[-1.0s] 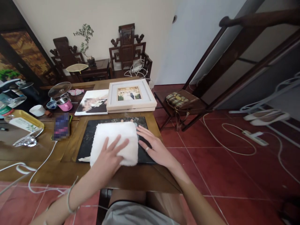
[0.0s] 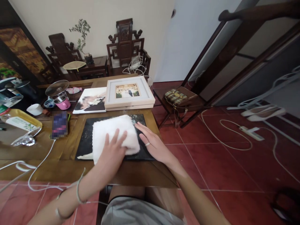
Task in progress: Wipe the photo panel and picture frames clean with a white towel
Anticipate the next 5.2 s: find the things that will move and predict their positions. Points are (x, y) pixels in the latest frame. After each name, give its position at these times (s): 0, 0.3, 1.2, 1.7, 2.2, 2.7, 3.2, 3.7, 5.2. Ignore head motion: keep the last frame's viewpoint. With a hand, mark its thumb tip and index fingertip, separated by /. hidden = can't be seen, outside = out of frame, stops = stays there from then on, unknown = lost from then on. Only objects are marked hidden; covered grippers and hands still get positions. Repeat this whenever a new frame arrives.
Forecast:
folded white towel: (114, 137) (127, 164) (118, 119) (113, 150) (108, 123) (109, 145) (109, 126) (105, 143) (102, 148)
left hand: (123, 151)/(127, 151) (138, 184)/(134, 187) (123, 129)/(128, 131) (113, 168)/(119, 174) (113, 135)/(119, 135) (115, 162)/(116, 167) (113, 140)/(119, 140) (107, 160)/(109, 167) (101, 165)/(108, 171)
right hand: (139, 135)/(133, 125) (144, 134)/(136, 124) (137, 139)/(129, 130) (137, 139)/(130, 127) stops

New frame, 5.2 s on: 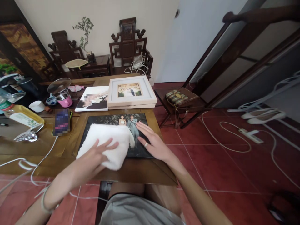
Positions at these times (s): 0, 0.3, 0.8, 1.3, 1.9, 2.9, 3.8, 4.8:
folded white towel: (104, 145) (106, 119) (106, 155) (104, 128) (103, 139) (98, 120) (98, 124) (91, 127)
left hand: (103, 161)/(110, 168) (109, 130)/(114, 132) (110, 172)/(109, 179) (107, 141)/(112, 143) (104, 155)/(107, 161) (102, 132)/(104, 135) (100, 135)/(102, 139) (97, 139)/(98, 140)

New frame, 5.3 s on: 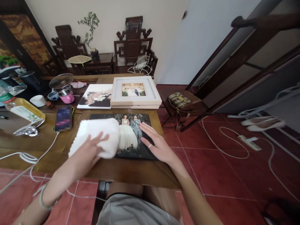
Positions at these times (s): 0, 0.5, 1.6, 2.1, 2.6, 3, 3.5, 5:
folded white towel: (95, 137) (101, 142) (98, 157) (92, 123) (95, 155) (89, 121) hidden (91, 120)
left hand: (98, 153)/(103, 159) (103, 157)/(109, 163) (97, 176)/(98, 185) (97, 135)/(102, 136) (93, 173)/(98, 179) (96, 132)/(98, 133) unknown

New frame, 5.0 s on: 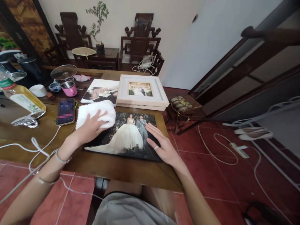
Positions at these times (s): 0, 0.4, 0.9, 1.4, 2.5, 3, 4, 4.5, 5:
folded white towel: (96, 116) (96, 126) (95, 141) (100, 116) (110, 118) (119, 139) (124, 130) (124, 123) (122, 116)
left hand: (105, 128)/(110, 126) (101, 137)/(106, 140) (97, 160)/(100, 166) (106, 130)/(110, 130) (120, 132)/(122, 128) (125, 158)/(128, 156) (128, 150)/(133, 151) (128, 139)/(133, 136) (132, 130)/(135, 126)

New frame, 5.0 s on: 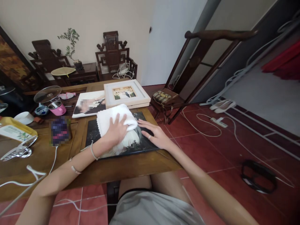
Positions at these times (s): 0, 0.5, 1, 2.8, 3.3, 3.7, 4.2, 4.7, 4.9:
folded white towel: (116, 121) (123, 137) (129, 125) hidden hidden (108, 152) (98, 127) (102, 152) (97, 136)
left hand: (127, 131)/(129, 127) (130, 152)/(136, 149) (140, 139)/(143, 136) unknown
right hand: (142, 131)/(135, 125) (142, 131)/(136, 125) (150, 125)/(143, 114) (142, 130)/(136, 123) stops

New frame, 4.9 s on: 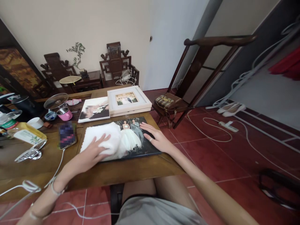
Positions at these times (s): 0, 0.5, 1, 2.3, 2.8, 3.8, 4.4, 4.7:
folded white towel: (101, 139) (102, 127) (119, 142) (92, 140) (99, 137) (115, 127) (122, 134) (121, 127)
left hand: (107, 154)/(111, 153) (111, 139)/(111, 138) (122, 160)/(121, 160) (98, 153)/(101, 155) (102, 149)/(109, 149) (123, 137)/(127, 135) (130, 147)/(134, 144) (131, 137)/(134, 135)

